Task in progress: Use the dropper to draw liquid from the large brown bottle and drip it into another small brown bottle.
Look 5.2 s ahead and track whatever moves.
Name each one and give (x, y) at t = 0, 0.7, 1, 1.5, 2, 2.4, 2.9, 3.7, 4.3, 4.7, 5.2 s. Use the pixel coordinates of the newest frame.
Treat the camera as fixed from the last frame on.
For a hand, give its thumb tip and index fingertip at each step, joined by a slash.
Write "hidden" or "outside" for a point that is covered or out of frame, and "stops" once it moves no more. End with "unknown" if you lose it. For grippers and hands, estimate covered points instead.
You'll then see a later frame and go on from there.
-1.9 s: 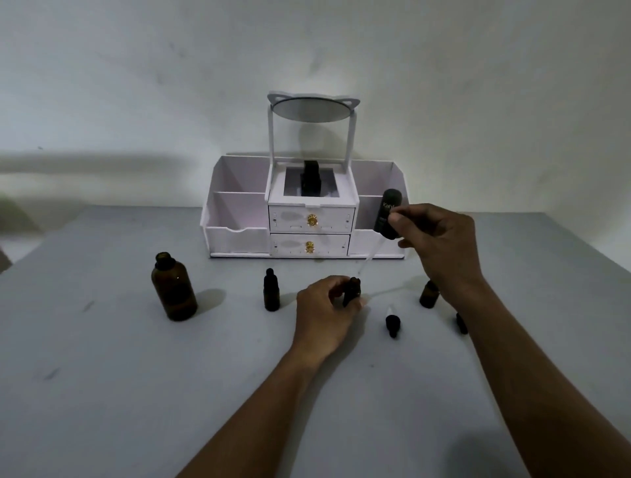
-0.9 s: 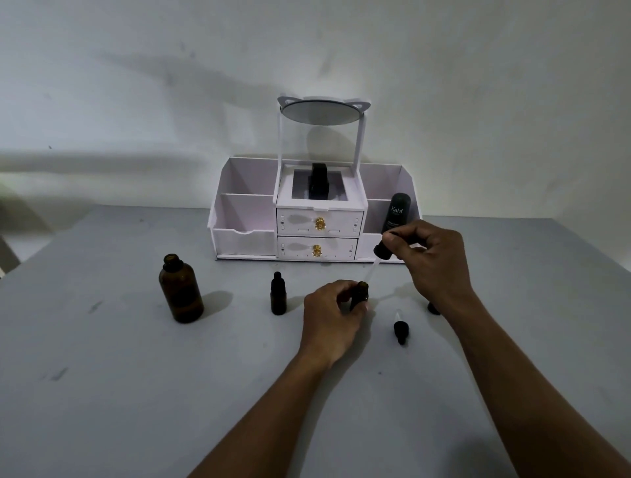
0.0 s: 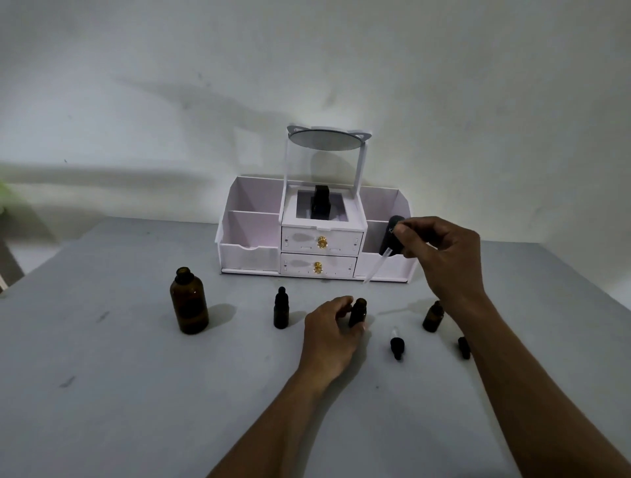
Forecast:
long glass dropper with black cap: (391, 246) (253, 208) (192, 211) (181, 238) (180, 275) (181, 276) (175, 237) (374, 199) (406, 257) (400, 260) (393, 266)
left hand: (366, 322)/(350, 295) (181, 341)/(163, 318) (184, 317)/(153, 287) (199, 314)/(182, 283) (195, 312)/(180, 282) (195, 310)/(180, 281) (194, 314)/(180, 285) (304, 363)/(290, 344) (374, 320)/(352, 293) (365, 320)/(357, 299) (363, 318)/(357, 299)
right hand: (398, 228)/(398, 225) (262, 189)/(258, 184) (199, 194)/(194, 189) (181, 222)/(181, 219) (176, 260)/(177, 255) (178, 257)/(177, 259) (171, 220)/(173, 219) (383, 181)/(382, 176) (412, 240)/(416, 235) (408, 246)/(409, 240) (399, 250)/(398, 248)

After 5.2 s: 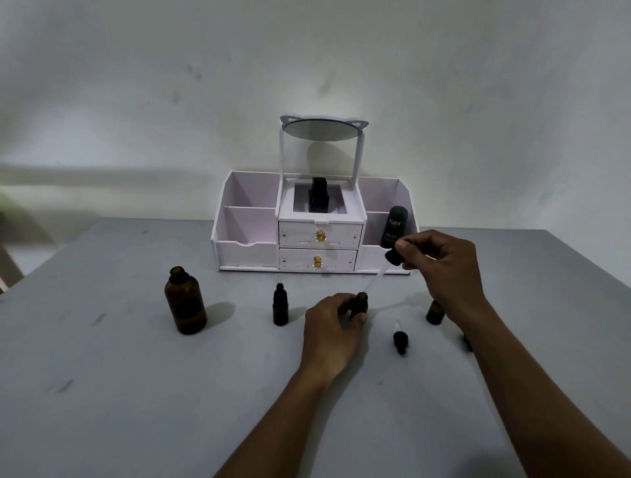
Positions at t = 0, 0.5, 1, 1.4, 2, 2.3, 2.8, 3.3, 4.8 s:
long glass dropper with black cap: (393, 258) (389, 258) (388, 259) (388, 257) (340, 208) (239, 210) (184, 215) (169, 255) (214, 175)
left hand: (365, 312)/(358, 293) (365, 311)/(358, 293) (365, 310)/(357, 292) (364, 312)/(355, 292) (334, 343)/(322, 317) (215, 344)/(195, 323) (193, 315)/(160, 280) (193, 309)/(174, 283) (192, 318)/(152, 287)
right hand: (400, 242)/(399, 240) (394, 242)/(394, 237) (395, 242)/(394, 241) (392, 240)/(393, 236) (348, 187)/(348, 181) (245, 190)/(240, 186) (186, 197)/(187, 195) (166, 241)/(167, 236) (219, 152)/(219, 152)

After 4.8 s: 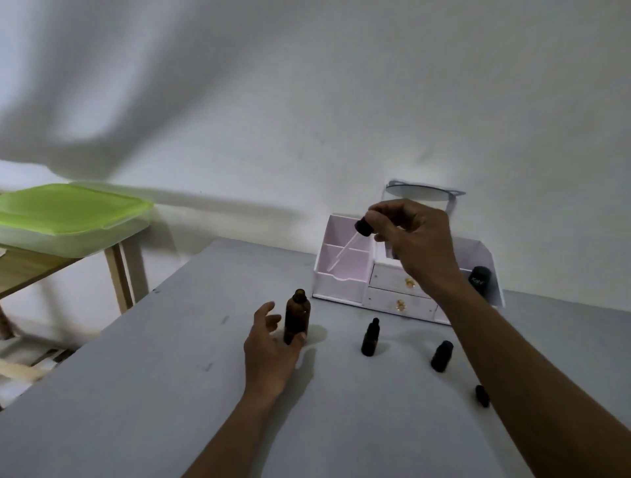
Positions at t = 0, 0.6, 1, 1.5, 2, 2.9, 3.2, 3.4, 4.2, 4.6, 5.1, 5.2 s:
long glass dropper with black cap: (363, 229) (505, 280) (502, 309) (484, 312) (479, 315) (474, 317) (486, 295) (480, 270) (327, 253) (310, 270) (302, 294) (301, 293)
left hand: (304, 334)/(277, 301) (438, 388)/(427, 363) (464, 362)/(438, 332) (454, 360)/(446, 341) (452, 358)/(449, 341) (452, 357)/(447, 340) (450, 366)/(434, 334) (444, 388)/(428, 355) (310, 331)/(286, 305) (305, 328)/(292, 303) stops
right hand: (371, 214)/(369, 213) (517, 268)/(520, 266) (512, 296)/(514, 293) (492, 299)/(491, 296) (487, 301)/(486, 301) (480, 303)/(480, 301) (492, 283)/(493, 279) (489, 258)/(489, 252) (331, 242)/(332, 238) (310, 260)/(313, 254) (298, 290)/(299, 273) (305, 291)/(308, 269)

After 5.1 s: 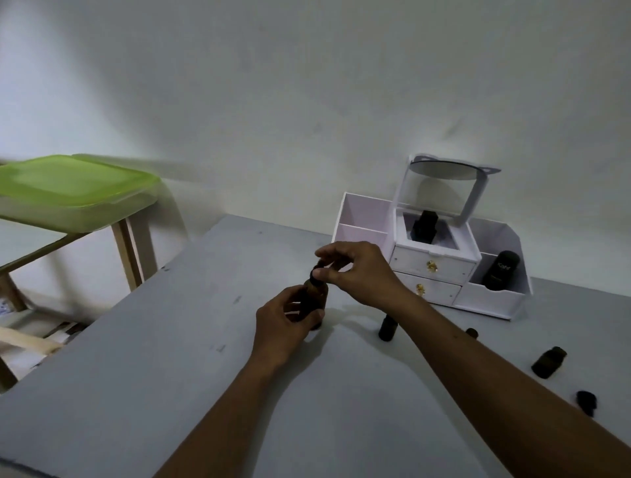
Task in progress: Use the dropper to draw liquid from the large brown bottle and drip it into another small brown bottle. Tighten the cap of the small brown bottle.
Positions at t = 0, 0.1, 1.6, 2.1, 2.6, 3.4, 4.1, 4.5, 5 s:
short black dropper cap: hidden hidden (522, 310) (490, 317) (474, 329) stops
left hand: (322, 310)/(308, 286) (322, 312)/(303, 285) (484, 352)/(461, 319) (474, 346)/(467, 328) (475, 346)/(472, 330) (475, 344)/(469, 327) (475, 345)/(469, 328) (475, 346)/(469, 330) (478, 351)/(464, 328)
right hand: (315, 271)/(316, 253) (324, 273)/(326, 249) (518, 313)/(521, 298) (490, 320)/(492, 305) (467, 331)/(478, 321) (466, 335)/(480, 303) (464, 334)/(481, 303) stops

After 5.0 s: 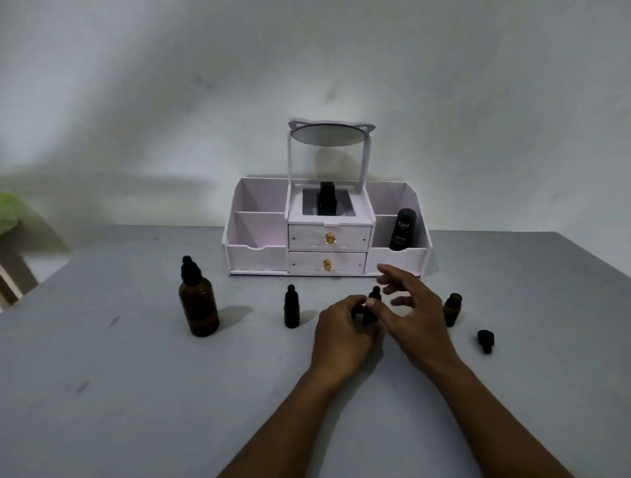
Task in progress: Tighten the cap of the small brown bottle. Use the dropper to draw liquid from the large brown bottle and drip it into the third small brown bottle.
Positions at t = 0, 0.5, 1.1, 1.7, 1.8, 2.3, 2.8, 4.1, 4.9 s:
long glass dropper with black cap: (190, 272) (190, 272) (193, 270) (195, 274) (195, 274) (198, 259) (254, 172) (505, 252) (488, 263)
left hand: (383, 316)/(371, 295) (263, 343)/(253, 334) (213, 311)/(191, 282) (210, 307)/(192, 284) (211, 307)/(193, 285) (212, 309)/(193, 284) (200, 323)/(173, 299) (466, 316)/(443, 287) (462, 312)/(452, 294)
right hand: (368, 299)/(379, 264) (286, 294)/(285, 275) (183, 274)/(186, 255) (182, 264)/(183, 258) (184, 262)/(183, 258) (187, 248)/(192, 243) (254, 152)/(256, 145) (515, 237)/(521, 234) (498, 250)/(497, 250)

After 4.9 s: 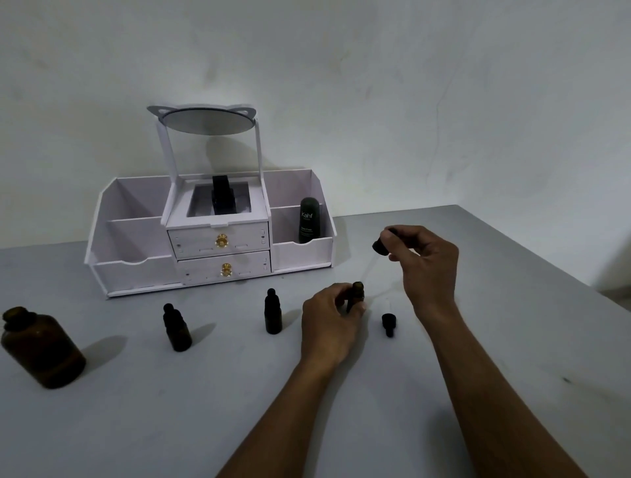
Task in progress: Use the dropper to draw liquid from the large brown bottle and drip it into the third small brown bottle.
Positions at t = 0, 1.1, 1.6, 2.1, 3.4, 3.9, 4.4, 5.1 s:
long glass dropper with black cap: (381, 247) (382, 248) (394, 235) (213, 239) outside (8, 318) outside (199, 139)
left hand: (364, 299)/(355, 282) (364, 300)/(354, 282) (365, 309)/(342, 279) (261, 420)/(256, 382) (45, 358)/(25, 327) (46, 358)/(26, 326) (43, 361)/(15, 332) (88, 410)/(64, 401)
right hand: (385, 234)/(385, 234) (388, 233)/(385, 237) (401, 222)/(404, 217) (225, 219)/(220, 205) outside outside outside (206, 114)/(205, 108)

